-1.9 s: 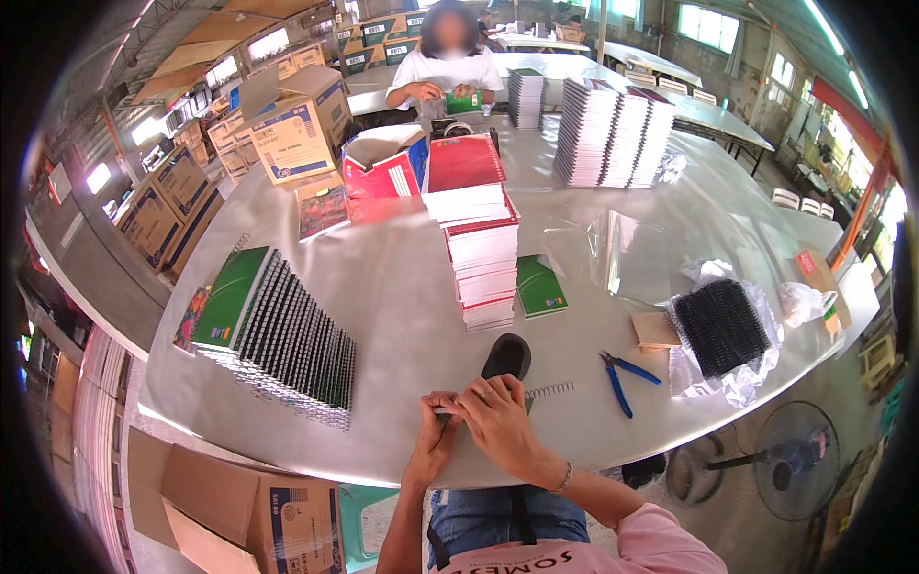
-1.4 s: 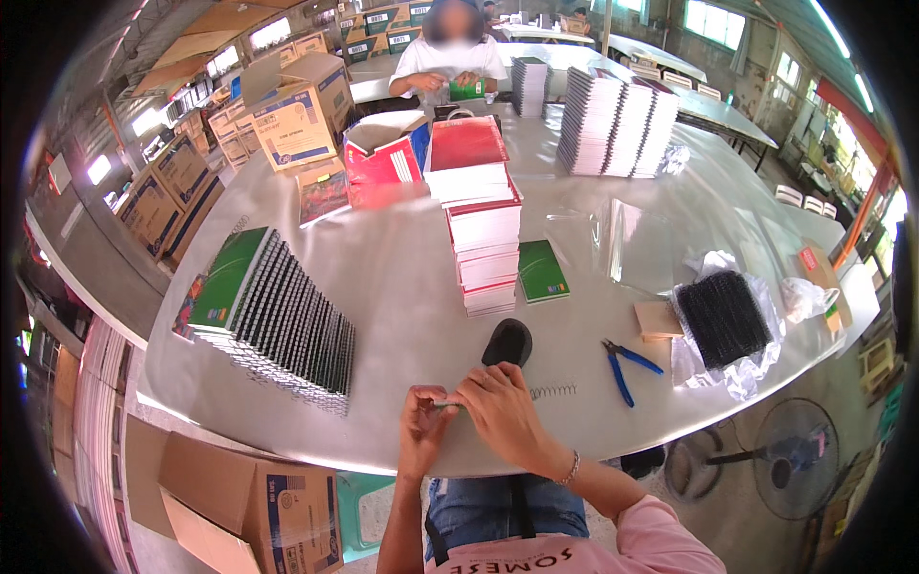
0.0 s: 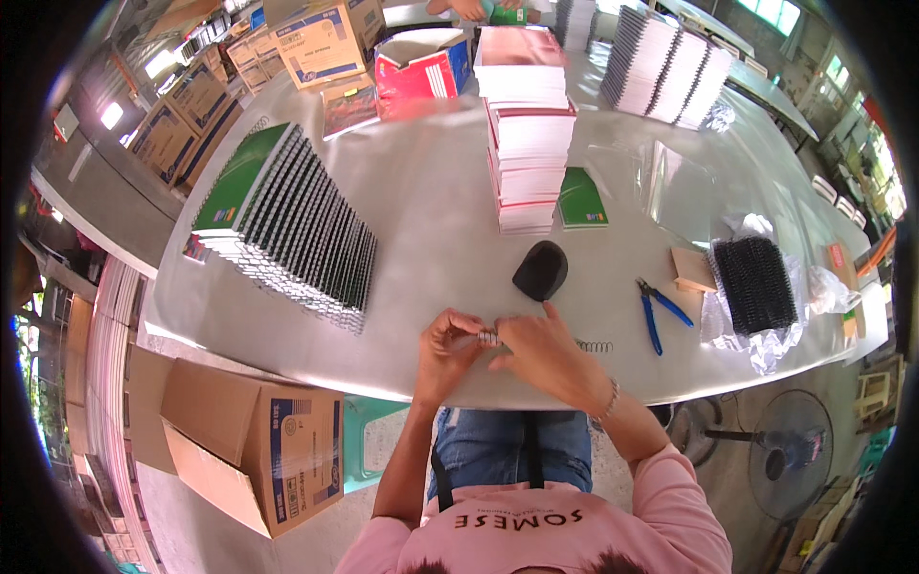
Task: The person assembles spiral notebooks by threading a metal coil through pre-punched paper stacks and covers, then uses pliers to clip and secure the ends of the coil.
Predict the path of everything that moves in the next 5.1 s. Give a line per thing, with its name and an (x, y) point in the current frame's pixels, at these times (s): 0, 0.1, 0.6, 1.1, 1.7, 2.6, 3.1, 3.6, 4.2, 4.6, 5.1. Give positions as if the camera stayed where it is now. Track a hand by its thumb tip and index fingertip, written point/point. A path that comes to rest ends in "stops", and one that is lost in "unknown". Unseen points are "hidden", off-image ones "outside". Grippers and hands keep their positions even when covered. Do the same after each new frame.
green spiral notebook: (510, 343) (512, 339) (530, 329) (531, 325) (530, 323) (208, 156) (236, 171) (245, 178) (244, 187) (245, 182) (240, 171)
blue-handled pliers: (656, 307) (656, 307) (662, 315) (510, 366) (510, 394) (646, 285) (646, 286) (648, 285) (652, 294) stops
left hand: (492, 343)/(476, 331) (493, 340)/(476, 327) (501, 332)/(500, 319) (500, 332)/(502, 318) (487, 344)/(500, 326) (170, 99)/(190, 85) (279, 111)/(307, 119) (303, 119)/(319, 115) (305, 136)/(292, 120) (307, 171)/(282, 116) (524, 348)/(482, 257)
right hand: (498, 375)/(502, 333) (501, 364)/(503, 313) (652, 323)/(672, 297) (500, 374)/(513, 346) (496, 371)/(495, 366) (637, 287)/(645, 269) (639, 288)/(646, 270) (639, 287)/(647, 269) (622, 319)/(628, 303) (545, 437)/(534, 432) (564, 387)/(570, 376)

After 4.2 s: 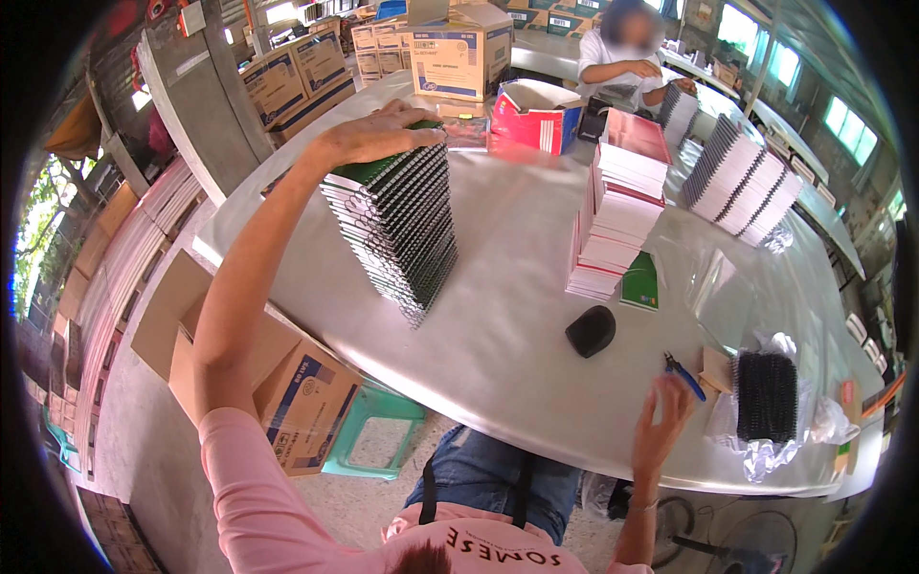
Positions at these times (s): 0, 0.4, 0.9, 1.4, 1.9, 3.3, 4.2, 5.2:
green spiral notebook: (376, 158) (380, 155) (391, 146) stops
green notebook: (640, 281) (640, 281) (640, 281) (640, 281) (640, 281) (640, 281) (640, 312) (538, 353)
left hand: (445, 140)/(429, 121) (437, 170)/(422, 113) (563, 387)/(553, 299) (546, 379)/(522, 324) (528, 392)/(505, 348) unknown
right hand: (647, 394)/(656, 381) (537, 484)/(530, 476) (565, 450)/(573, 442) (568, 441)/(579, 435) (568, 442)/(581, 436) (663, 239)/(672, 232) (642, 336)/(654, 322) (759, 392)/(766, 384)

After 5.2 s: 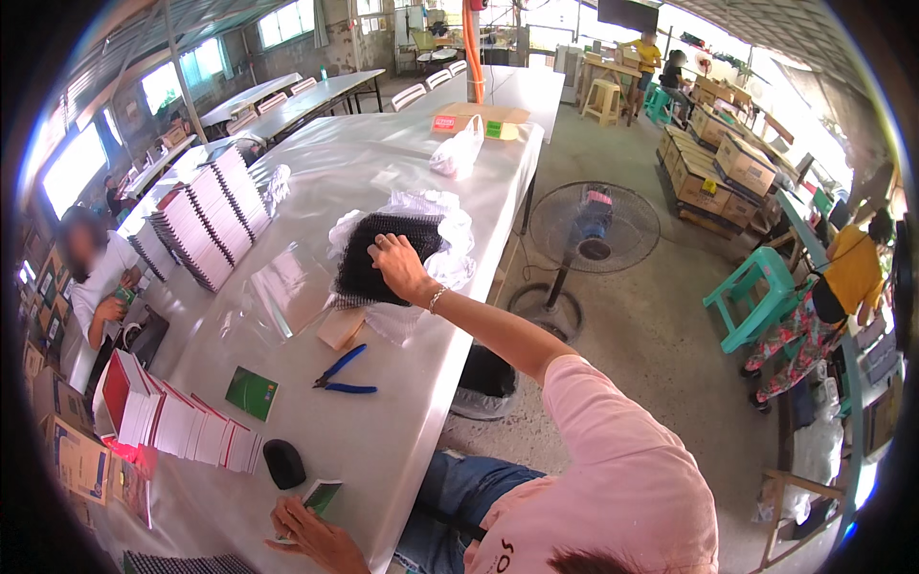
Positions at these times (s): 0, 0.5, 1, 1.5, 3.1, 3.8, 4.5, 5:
black metal spiral coil: hidden hidden (330, 435) (336, 451) (329, 440) (325, 479) (329, 481) (350, 484)
left hand: (319, 516)/(292, 496) (341, 481)/(308, 491) (339, 477)/(313, 492) (338, 476)/(311, 491) (315, 494)/(283, 502) (310, 520)/(288, 532) (312, 520)/(289, 532) (320, 524)/(281, 531)
right hand: (379, 264)/(372, 256) (363, 252)/(353, 247) (332, 445)/(315, 442) (340, 465)/(323, 459) (316, 471)/(309, 464) (314, 507)/(293, 493) (317, 507)/(302, 502) (305, 474)/(277, 450)

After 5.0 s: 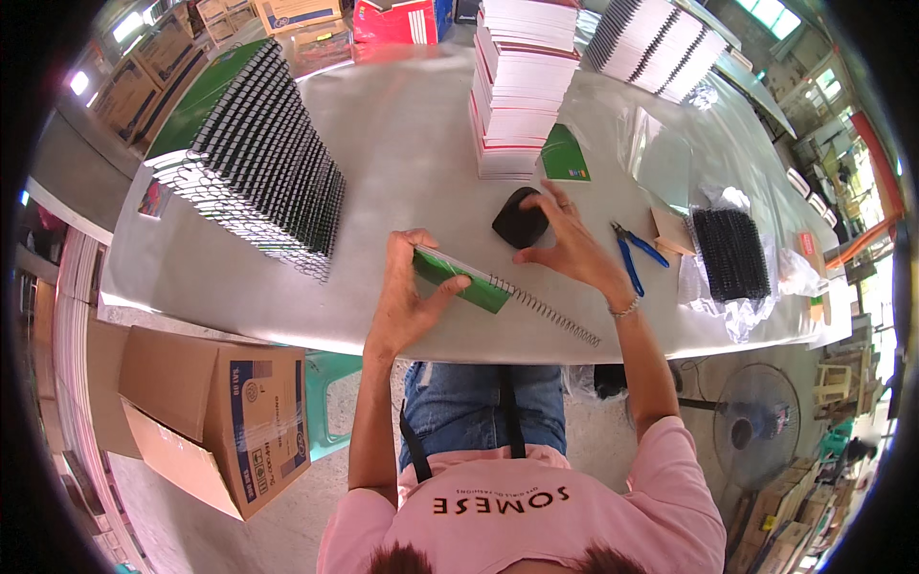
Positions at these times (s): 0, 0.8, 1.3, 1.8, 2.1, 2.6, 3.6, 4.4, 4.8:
green notebook: (459, 280) (443, 279) (433, 273) (445, 282) (454, 287) (460, 290) (489, 273) (491, 271) (480, 272)
blue-handled pliers: (632, 251) (632, 251) (632, 251) (632, 251) (632, 251) (632, 251) (625, 247) (471, 328) (480, 352)
black rounded pad tool: (521, 217) (522, 300) (499, 313) (498, 293) (483, 270) (485, 257) (519, 237) stops
black metal spiral coil: (546, 310) (517, 309) (518, 334) (509, 322) (500, 313) (479, 294) (497, 261) (491, 254) (474, 258)
left hand: (469, 286)/(433, 242) (472, 304)/(412, 223) (469, 305)/(417, 224) (473, 313)/(425, 233) (468, 315)/(428, 240) (474, 314)/(436, 240) (466, 272)/(447, 246) (432, 288)/(445, 270) (435, 295)/(440, 274)
right hand: (516, 248)/(527, 208) (547, 336)/(516, 307) (534, 360)/(500, 325) (526, 323)/(493, 301) (509, 330)/(486, 299) (489, 285)/(485, 260) (608, 261)/(637, 235) (461, 346)/(474, 295) (483, 352)/(470, 324)

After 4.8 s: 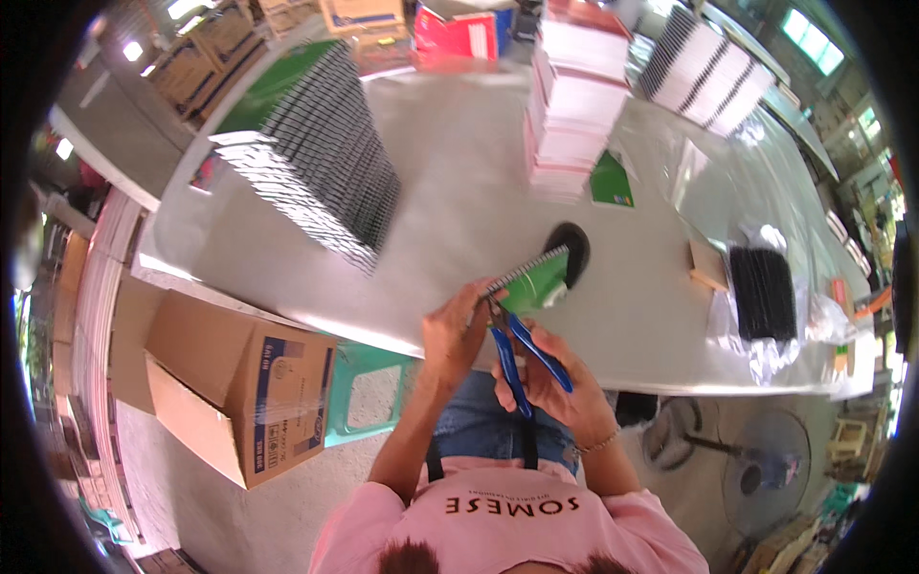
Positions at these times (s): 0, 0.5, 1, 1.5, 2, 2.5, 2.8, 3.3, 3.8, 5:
green notebook: (528, 284) (302, 56) (277, 79) stops
green notebook: (610, 181) (610, 181) (610, 181) (608, 177) (609, 179) (634, 192) (653, 257) (524, 279) stops
blue-handled pliers: (521, 356) (654, 271) (655, 274) (660, 278) stops
black metal spiral coil: (524, 270) (264, 9) (307, 76) stops
left hand: (481, 299)/(490, 280) (226, 72)/(222, 77) (226, 91)/(229, 109) (176, 117)/(157, 119) (565, 196)/(565, 190) (602, 211)/(600, 193) (606, 233)/(610, 217) (492, 287)/(523, 268) (562, 301)/(535, 271) (565, 295)/(539, 266)
right hand: (521, 360)/(512, 332) (646, 287)/(659, 264) (644, 270)/(658, 246) (599, 179)/(623, 174) (592, 186)/(626, 167) (608, 193)/(627, 181) (671, 262)/(692, 245) (775, 292)/(781, 293) (775, 265)/(779, 244) (588, 296)/(589, 281)

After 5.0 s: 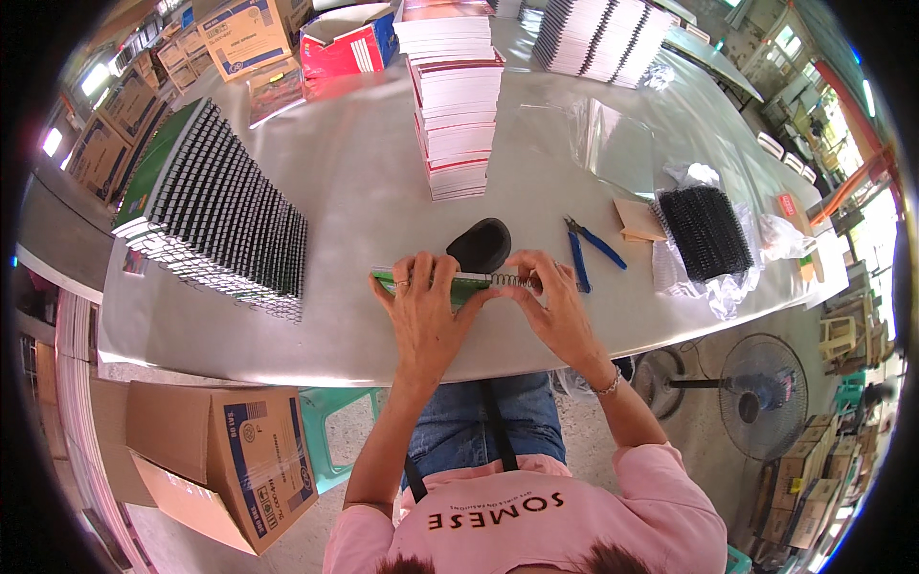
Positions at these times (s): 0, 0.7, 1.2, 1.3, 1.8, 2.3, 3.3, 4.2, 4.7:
black metal spiral coil: (517, 281) (543, 283) (535, 271) (539, 262) (532, 266) (539, 271) (532, 275) (517, 280) (513, 292)
left hand: (489, 291)/(453, 270) (472, 286)/(452, 269) (459, 282)/(451, 265) (458, 282)/(450, 263) (452, 279)/(415, 249) (455, 282)/(418, 259) (454, 285)/(418, 260) (454, 287)/(419, 266) (437, 296)/(404, 270)
right hand: (511, 287)/(507, 271) (497, 280)/(497, 268) (487, 272)/(485, 264) (485, 271)/(483, 264) (472, 275)/(476, 260) (482, 269)/(481, 249) (484, 277)/(484, 261) (484, 281)/(492, 263) (472, 295)/(475, 266)

